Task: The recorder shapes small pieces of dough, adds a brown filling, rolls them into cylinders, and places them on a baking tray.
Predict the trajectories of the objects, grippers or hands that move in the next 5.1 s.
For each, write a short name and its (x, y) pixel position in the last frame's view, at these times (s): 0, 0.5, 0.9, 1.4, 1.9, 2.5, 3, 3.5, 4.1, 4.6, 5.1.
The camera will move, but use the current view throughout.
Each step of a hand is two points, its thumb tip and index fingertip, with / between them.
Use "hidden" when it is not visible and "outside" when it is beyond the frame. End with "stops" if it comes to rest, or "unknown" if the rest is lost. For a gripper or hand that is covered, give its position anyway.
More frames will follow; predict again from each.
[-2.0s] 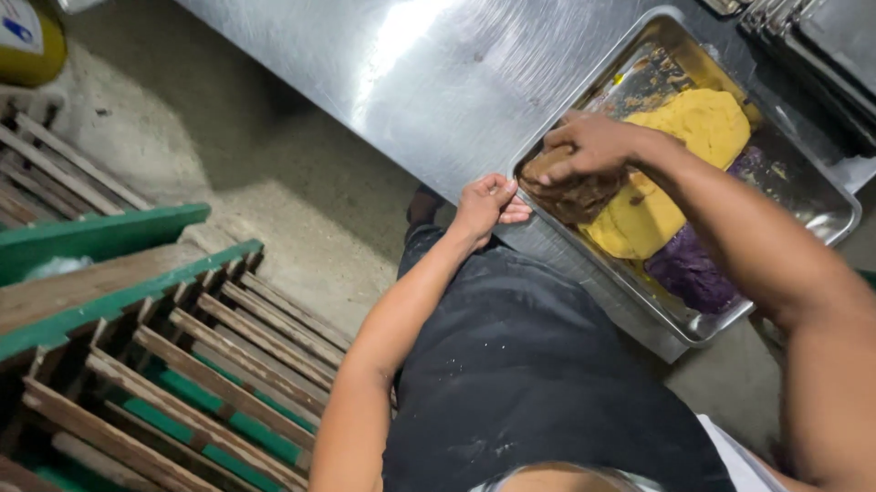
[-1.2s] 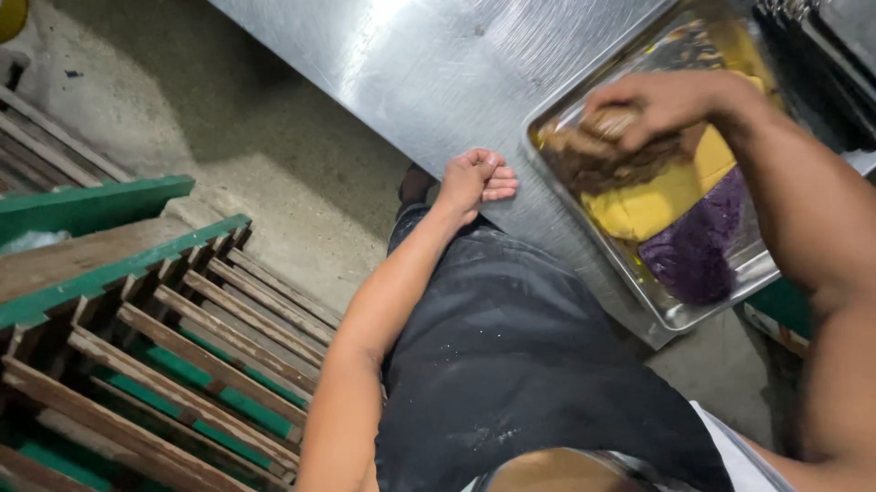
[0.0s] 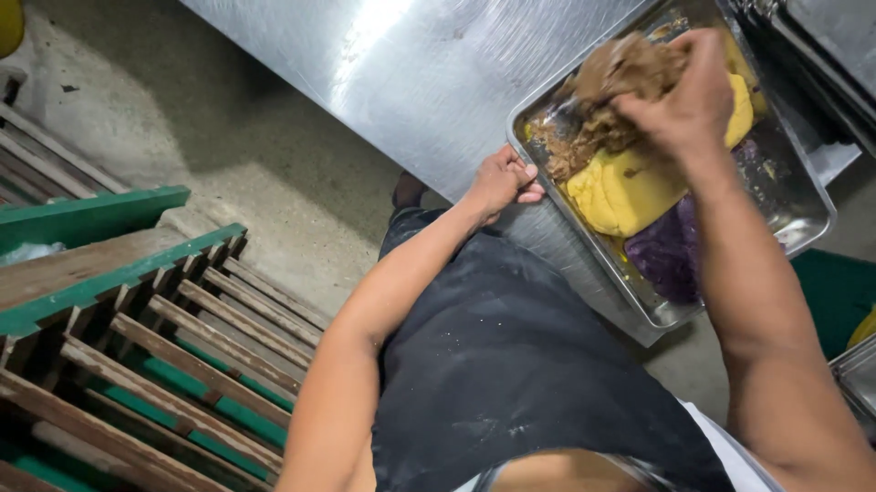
large lump of brown filling: (627, 82) (580, 131) (573, 182) (552, 177) (519, 184) (507, 171) (509, 168) (501, 172) (505, 187) (492, 173) (488, 186)
left hand: (533, 166)/(530, 166) (544, 116)/(560, 125) (533, 150)/(567, 147) (522, 141)/(567, 144) (484, 151)/(523, 147) (480, 139)/(514, 139) (476, 139)/(507, 137) (466, 145)/(496, 139) (477, 157)/(510, 154) (461, 151)/(494, 142) (454, 171)/(493, 161)
right hand: (622, 105)/(678, 52) (579, 152)/(591, 113) (640, 195)/(646, 183) (615, 177)/(616, 139) (620, 156)/(610, 129) (578, 171)/(581, 157) (570, 182)/(581, 132) (590, 151)/(588, 139) (588, 197)/(578, 178) (570, 156)/(573, 131) (479, 224)/(477, 210)

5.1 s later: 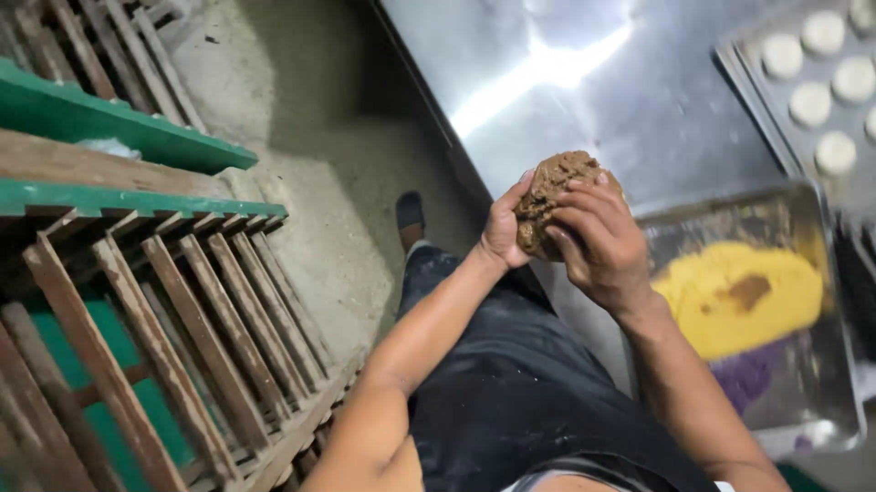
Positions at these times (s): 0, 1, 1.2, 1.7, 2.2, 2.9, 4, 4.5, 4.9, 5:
large lump of brown filling: (558, 198) (495, 84) (467, 75) outside outside outside outside outside outside outside
left hand: (527, 175)/(569, 176) (470, 59)/(519, 48) (445, 17)/(486, 2) outside outside outside outside outside outside outside
right hand: (550, 230)/(555, 215) (484, 111)/(504, 81) (467, 59)/outside outside outside outside outside outside outside (571, 13)/(604, 20)

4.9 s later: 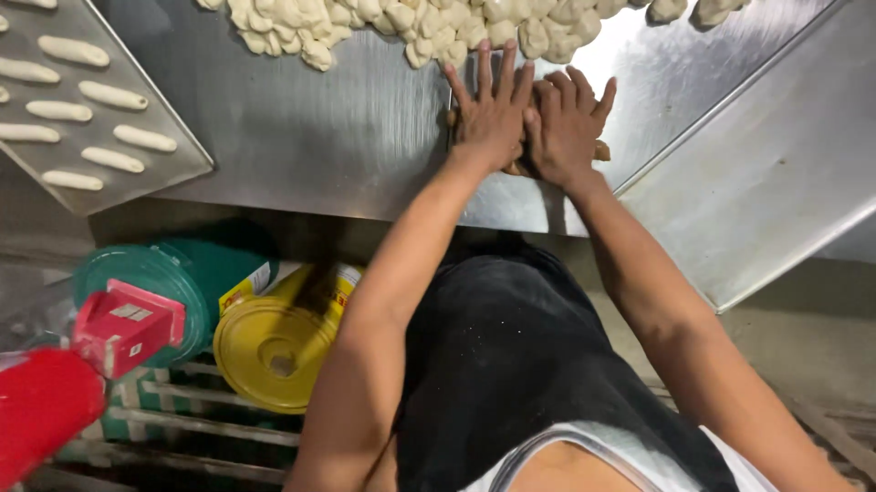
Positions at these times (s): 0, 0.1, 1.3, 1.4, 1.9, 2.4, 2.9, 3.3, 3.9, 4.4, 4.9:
large lump of brown filling: (526, 139) (534, 136) (514, 111) (514, 120) (518, 213) (485, 179) (466, 188) (461, 169) (478, 210) (484, 164) (479, 214)
left hand: (527, 124)/(532, 59) (504, 156)/(486, 90) (521, 129)/(524, 46) (517, 159)/(516, 76) (497, 240)/(511, 178) (459, 211)/(470, 154) (504, 190)/(513, 157) (477, 123)/(488, 76) (459, 256)/(478, 224) (478, 221)/(479, 142) (427, 201)/(450, 187)
right hand: (531, 114)/(543, 85) (594, 123)/(614, 89) (528, 83)/(540, 49) (524, 110)/(539, 65) (549, 246)/(530, 183) (544, 218)/(520, 173) (512, 217)/(508, 192) (500, 158)/(500, 141) (487, 256)/(498, 218) (495, 170)/(517, 120) (542, 229)/(524, 205)

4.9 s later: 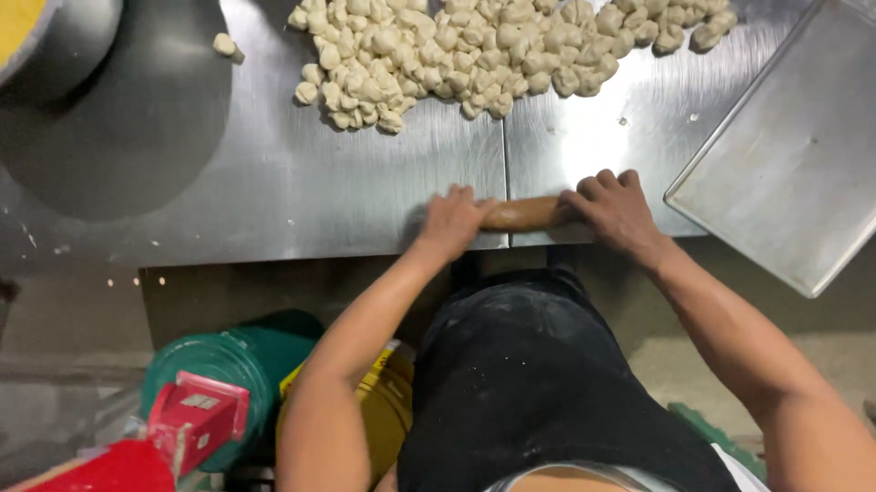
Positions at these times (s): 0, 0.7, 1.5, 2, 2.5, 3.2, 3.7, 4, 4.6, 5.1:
large lump of brown filling: (523, 215) (442, 199) (484, 202) (405, 191) (381, 183) (425, 199) (434, 205) (399, 203) (409, 213) (421, 212)
left hand: (472, 214)/(491, 197) (501, 194)/(487, 127) (423, 209)/(422, 173) (378, 206)/(364, 168) (463, 143)/(430, 101) (398, 107)/(406, 78) (448, 135)/(445, 120) (483, 212)/(481, 177) (517, 270)/(516, 228) (519, 244)/(497, 191)
right hand: (586, 214)/(564, 195) (490, 167)/(518, 118) (549, 213)/(537, 179) (497, 224)/(488, 190) (474, 135)/(503, 80) (474, 188)/(466, 174) (491, 154)/(479, 135) (529, 105)/(493, 112) (518, 253)/(521, 219) (541, 223)/(561, 182)

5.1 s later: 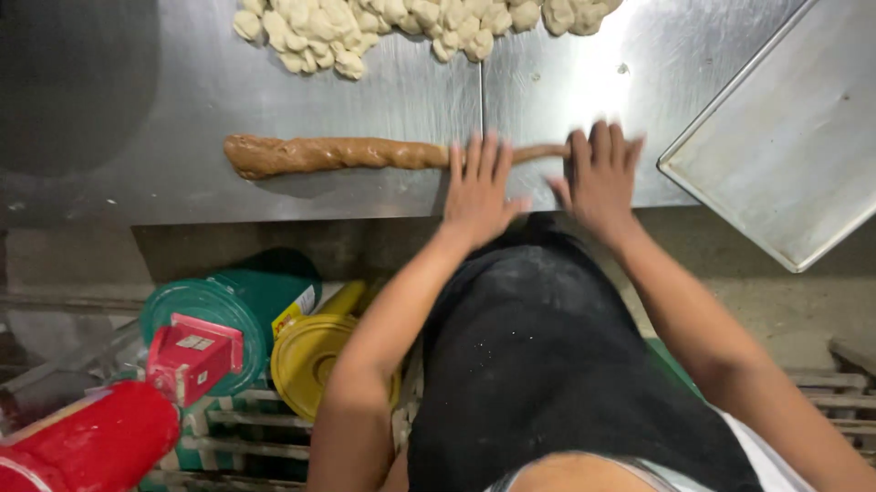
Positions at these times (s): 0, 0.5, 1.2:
empty metal baking tray: (791, 137) (791, 137) (863, 110)
left hand: (525, 197)/(504, 136) (488, 117)/(468, 81) (670, 154)/(666, 159)
right hand: (552, 174)/(579, 127) (614, 107)/(626, 80) (843, 194)/(860, 222)

